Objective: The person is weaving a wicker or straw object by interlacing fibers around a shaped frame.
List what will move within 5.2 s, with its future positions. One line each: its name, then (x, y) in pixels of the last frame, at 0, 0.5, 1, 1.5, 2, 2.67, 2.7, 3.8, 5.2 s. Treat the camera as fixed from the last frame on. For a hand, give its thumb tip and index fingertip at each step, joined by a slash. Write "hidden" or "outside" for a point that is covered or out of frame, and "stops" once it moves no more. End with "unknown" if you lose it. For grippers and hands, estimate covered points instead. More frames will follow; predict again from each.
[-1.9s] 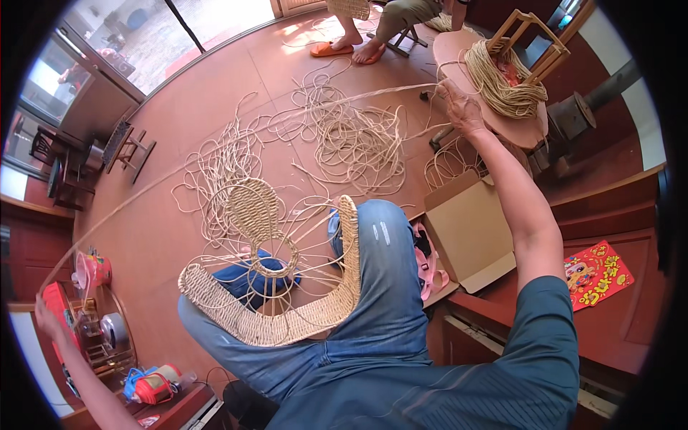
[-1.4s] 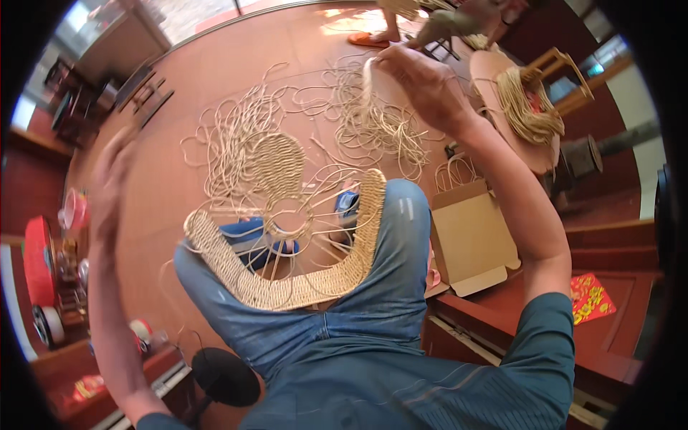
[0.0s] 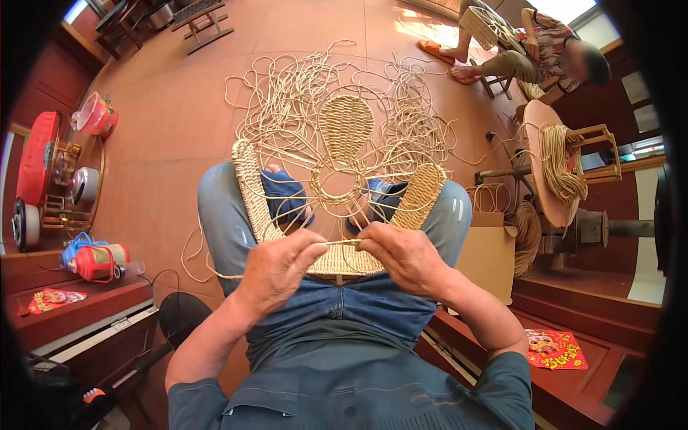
long straw cord strand: (335, 243) (354, 231) (350, 181) (359, 179) (372, 170) (364, 166) (364, 166) (358, 161) (333, 165)
left hand: (325, 249)/(325, 240) (345, 245)/(353, 222) (337, 195)/(332, 193) (351, 184)/(347, 181) (362, 180)/(365, 168) (355, 175)/(356, 168) (354, 174)/(355, 167) (357, 147)/(353, 144) (352, 196)/(346, 178)
right hand: (362, 248)/(363, 242) (365, 236)/(366, 234) (390, 187)/(388, 179) (367, 177)/(359, 177) (366, 173)/(361, 175) (369, 162)/(361, 173) (367, 163)/(361, 173) (359, 161)/(363, 158) (362, 179)/(357, 174)

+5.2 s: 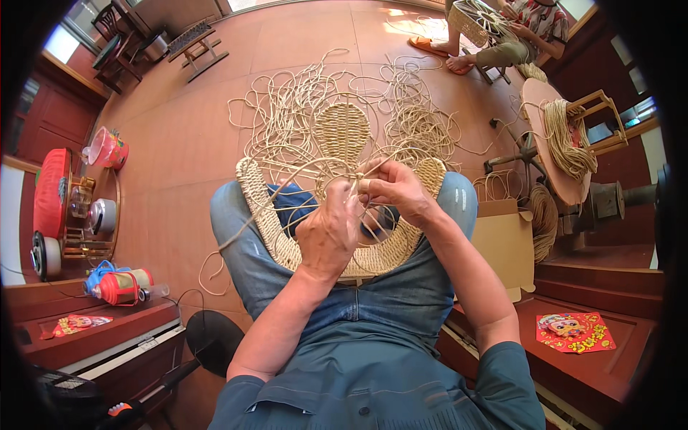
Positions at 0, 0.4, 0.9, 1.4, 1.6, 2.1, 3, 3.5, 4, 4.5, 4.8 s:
long straw cord strand: (333, 172) (351, 200) (318, 230) (269, 274) (260, 267) (297, 224) (282, 196) (306, 183) (316, 173) (335, 202) (336, 201)
left hand: (354, 200)/(346, 183) (350, 226)/(347, 225) (291, 289)/(289, 288) (208, 394)/(208, 400) (213, 393)/(213, 398) (323, 271)/(318, 257) (333, 236)/(333, 218) (347, 205)/(332, 172) (360, 204)/(340, 161) (327, 222)/(324, 208) (325, 229)/(327, 218)
right hand: (363, 182)/(358, 178) (362, 183)/(368, 173) (359, 185)/(363, 175) (355, 177)/(361, 175) (354, 171)/(362, 171) (356, 165)/(363, 162) (355, 179)/(358, 172) (359, 179)/(358, 173) (363, 181)/(354, 144) (353, 187)/(356, 171) (353, 186)/(356, 171)

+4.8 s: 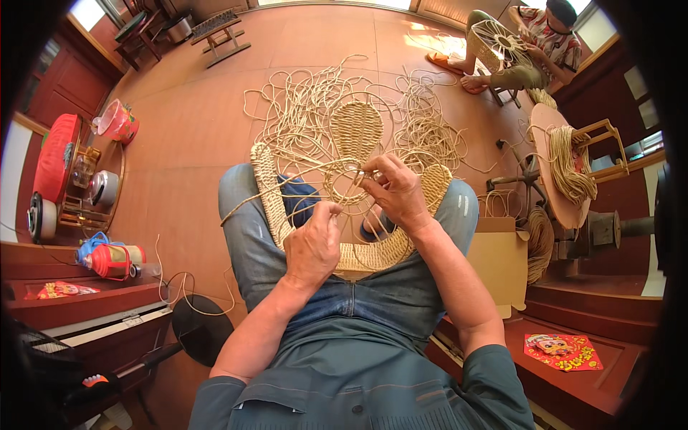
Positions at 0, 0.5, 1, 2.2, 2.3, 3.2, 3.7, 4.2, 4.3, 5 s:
partly woven wicker basket frame: (349, 191) (347, 193) (348, 195) (348, 191) (349, 188) (358, 172) (355, 177) (354, 176) (355, 175) (359, 172)
long straw cord strand: (344, 193) (292, 218) (246, 248) (304, 176) (336, 163) (373, 107) (365, 106) (341, 102) (352, 99) (378, 104)
left hand: (331, 220)/(333, 210) (234, 266)/(230, 253) (179, 333)/(173, 332) (257, 198)/(256, 178) (322, 180)/(324, 157) (375, 93)/(368, 88) (373, 108)/(366, 112) (323, 99)/(322, 100) (336, 107)/(336, 103) (382, 96)/(374, 109)
right hand: (362, 181)/(367, 167) (363, 176)/(370, 170) (361, 170)/(366, 169) (364, 168)/(370, 169) (364, 168)/(370, 170) (382, 108)/(383, 108) (379, 110)/(379, 106) stops

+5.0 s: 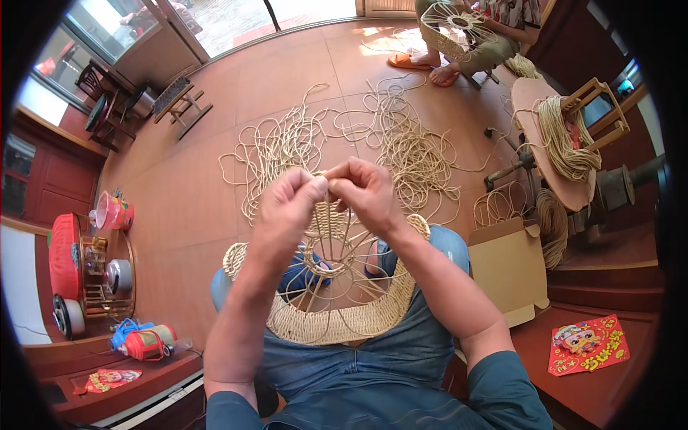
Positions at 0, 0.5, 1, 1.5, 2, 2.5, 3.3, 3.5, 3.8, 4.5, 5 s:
long straw cord strand: (326, 183) (191, 190) (192, 256) (293, 269) (196, 296) (318, 187) (319, 177) (202, 214) (178, 233) (312, 266) (169, 302)
left hand: (324, 180)/(321, 197) (61, 223)/(71, 229) (60, 310)/(63, 310) (260, 289)/(260, 281) (130, 278)/(125, 266) (349, 201)/(333, 204) (289, 169)/(300, 174) (115, 236)/(124, 233) (49, 337)/(57, 339) (276, 287)/(276, 287) (99, 301)/(98, 300)
right hand: (331, 181)/(327, 181) (323, 172)/(331, 180) (320, 170)/(323, 169) (331, 168)/(327, 173) (324, 171)/(326, 179) (333, 172)/(331, 177) (327, 180)/(325, 178) (325, 174)/(327, 176) (322, 172)/(324, 176) (326, 166)/(327, 167) (321, 169)/(321, 176)

